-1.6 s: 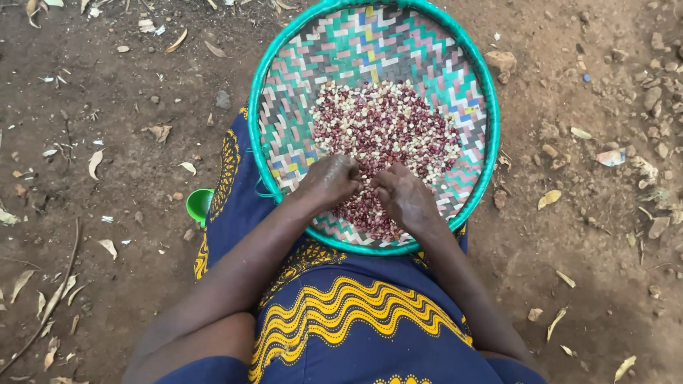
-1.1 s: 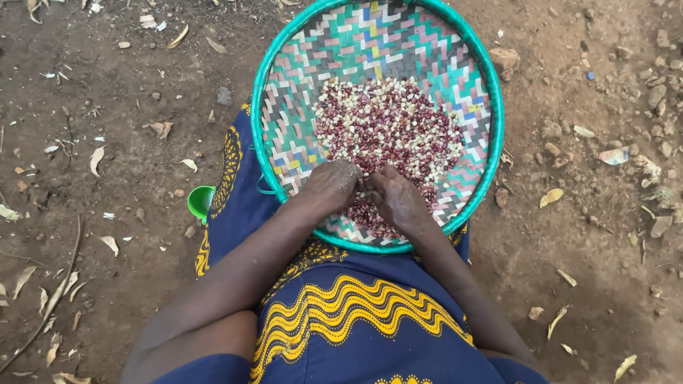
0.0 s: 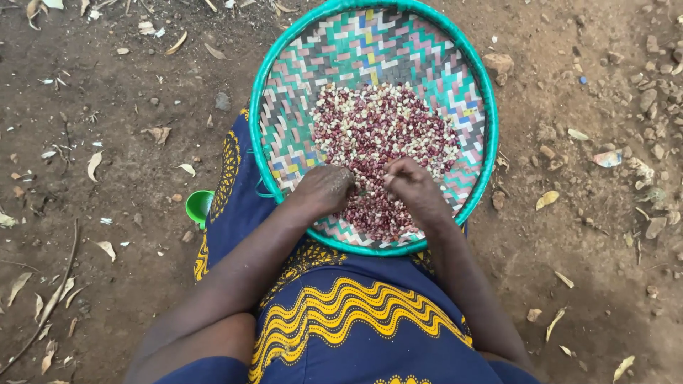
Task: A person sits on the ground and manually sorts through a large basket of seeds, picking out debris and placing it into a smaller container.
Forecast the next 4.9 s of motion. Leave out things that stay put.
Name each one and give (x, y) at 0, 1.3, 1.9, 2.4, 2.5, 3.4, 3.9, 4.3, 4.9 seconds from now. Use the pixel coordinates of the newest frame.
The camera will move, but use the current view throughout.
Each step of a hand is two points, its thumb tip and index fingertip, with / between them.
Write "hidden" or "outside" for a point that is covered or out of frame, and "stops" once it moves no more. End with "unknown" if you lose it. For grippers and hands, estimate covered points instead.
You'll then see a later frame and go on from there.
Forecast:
left hand: (344, 196)/(344, 199) (360, 178)/(360, 175) (368, 169)/(367, 169) (371, 143)/(376, 152) (372, 150)/(372, 160) (351, 182)/(353, 176) (351, 191)/(349, 188) (359, 188)/(360, 184) (360, 154)/(359, 158)
right hand: (389, 180)/(391, 179) (394, 173)/(393, 173) (380, 212)/(383, 209) (381, 193)/(377, 186) (377, 197)/(377, 189) (364, 192)/(364, 187) (392, 173)/(389, 168) (402, 141)/(392, 139) (373, 167)/(371, 164)

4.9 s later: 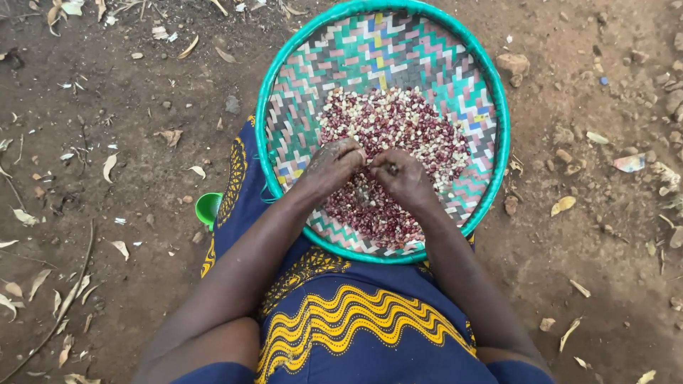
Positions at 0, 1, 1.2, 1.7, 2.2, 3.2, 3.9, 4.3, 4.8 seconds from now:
left hand: (363, 160)/(363, 163) (332, 193)/(334, 191) (338, 191)/(338, 185) (352, 156)/(348, 165) (353, 202)/(350, 200) (349, 206)/(347, 204) (363, 182)/(360, 187) (359, 217)/(361, 219) (364, 185)/(359, 189)
right hand: (377, 172)/(374, 169) (379, 172)/(375, 166) (371, 194)/(367, 188) (368, 196)/(369, 190) (407, 156)/(409, 153) (367, 189)/(369, 184) (382, 209)/(380, 203) (393, 178)/(383, 170) (371, 197)/(376, 190)

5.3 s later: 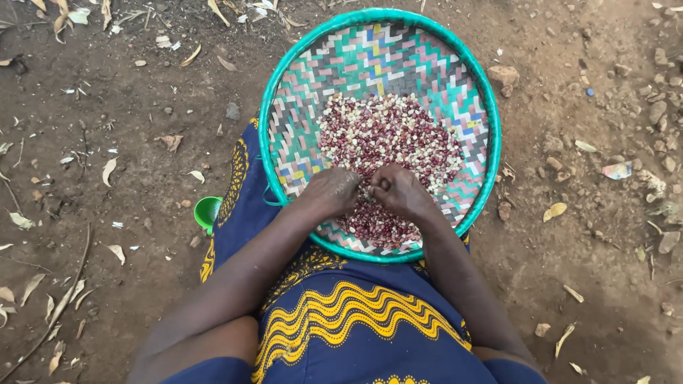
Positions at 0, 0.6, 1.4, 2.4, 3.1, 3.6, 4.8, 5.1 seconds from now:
handful of pale maize kernels: hidden hidden hidden hidden (363, 185) (324, 167) (331, 175) (330, 174)
left hand: (349, 197)/(346, 199) (359, 199)/(358, 196) (356, 199)/(353, 200) (362, 222)/(359, 225) (370, 156)/(382, 169) (319, 137)/(327, 146) (327, 145)/(339, 150) (326, 144)/(342, 161)
right hand: (376, 194)/(374, 191) (379, 189)/(374, 184) (378, 192)/(377, 183) (386, 190)/(384, 185) (390, 170)/(367, 159) (351, 189)/(358, 167) (363, 200)/(361, 196) (371, 191)/(374, 188)

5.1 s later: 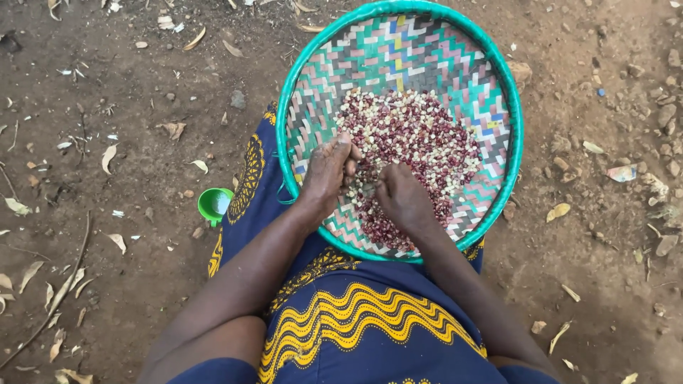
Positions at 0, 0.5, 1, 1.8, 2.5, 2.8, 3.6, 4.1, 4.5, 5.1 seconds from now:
handful of pale maize kernels: (344, 168) (343, 166) hidden hidden hidden hidden hidden hidden (361, 178) (373, 181)
left hand: (342, 138)/(357, 156) (339, 131)/(353, 143) (368, 158)/(368, 163) (358, 133)/(360, 145) (364, 162)/(356, 168) (351, 169)/(346, 173) (359, 179)/(358, 177) (368, 176)/(356, 181) (373, 158)/(375, 162) (377, 148)/(388, 164)
right hand: (381, 188)/(384, 185) (369, 194)/(366, 187) (382, 185)/(382, 180) (370, 188)/(370, 183) (381, 189)/(375, 185) (362, 212)/(362, 205) (420, 171)/(416, 165) (371, 198)/(368, 192) (380, 196)/(378, 190) (433, 162)/(400, 149)

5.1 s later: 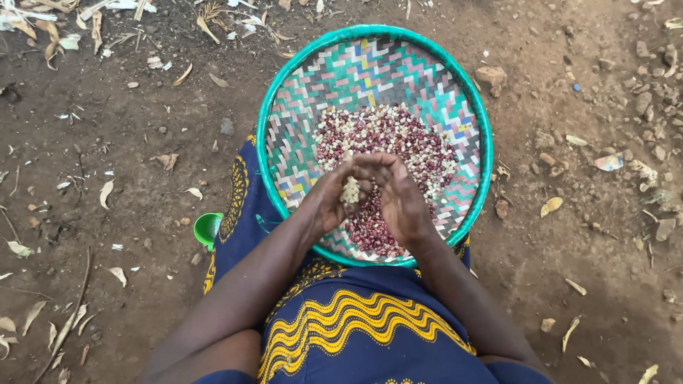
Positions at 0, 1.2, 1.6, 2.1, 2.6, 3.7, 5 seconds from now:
handful of pale maize kernels: (350, 191) hidden hidden hidden (319, 174) hidden hidden
left hand: (349, 159)/(362, 173) (324, 152)/(338, 162) (348, 218)/(344, 215) (339, 219)/(339, 214) (325, 158)/(339, 155) (325, 187)/(319, 186) (328, 190)/(325, 190)
right hand: (398, 166)/(368, 157) (359, 190)/(359, 184) (376, 178)/(375, 166) (353, 203)/(350, 200) (348, 202)/(350, 194) (336, 194)/(336, 186) (335, 201)/(338, 195)

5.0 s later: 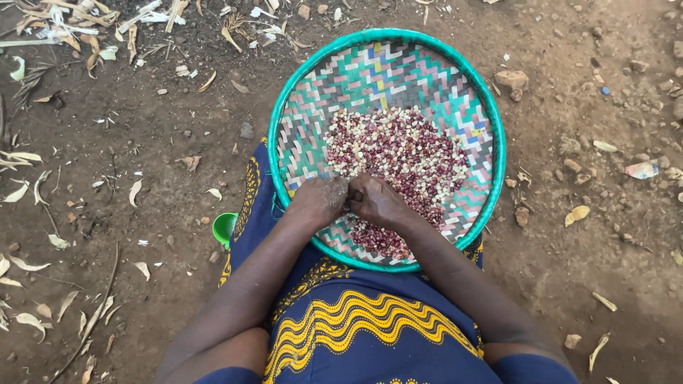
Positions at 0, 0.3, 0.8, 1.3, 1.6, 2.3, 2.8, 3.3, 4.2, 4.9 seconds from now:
left hand: (340, 195)/(337, 195) (351, 186)/(345, 187) (359, 148)/(358, 152) (347, 175)/(351, 173) (348, 172)/(351, 171) (354, 175)/(356, 175) (349, 175)/(351, 174) (361, 160)/(360, 169) (352, 192)/(348, 190) (347, 194)/(349, 190)
right hand: (347, 206)/(350, 201) (374, 170)/(368, 166) (360, 179)/(360, 172) (381, 160)/(376, 157) (366, 173)/(362, 168) (366, 177)/(365, 173) (368, 175)/(367, 170) (393, 142)/(386, 144) (367, 188)/(364, 180) (365, 185)/(364, 180)

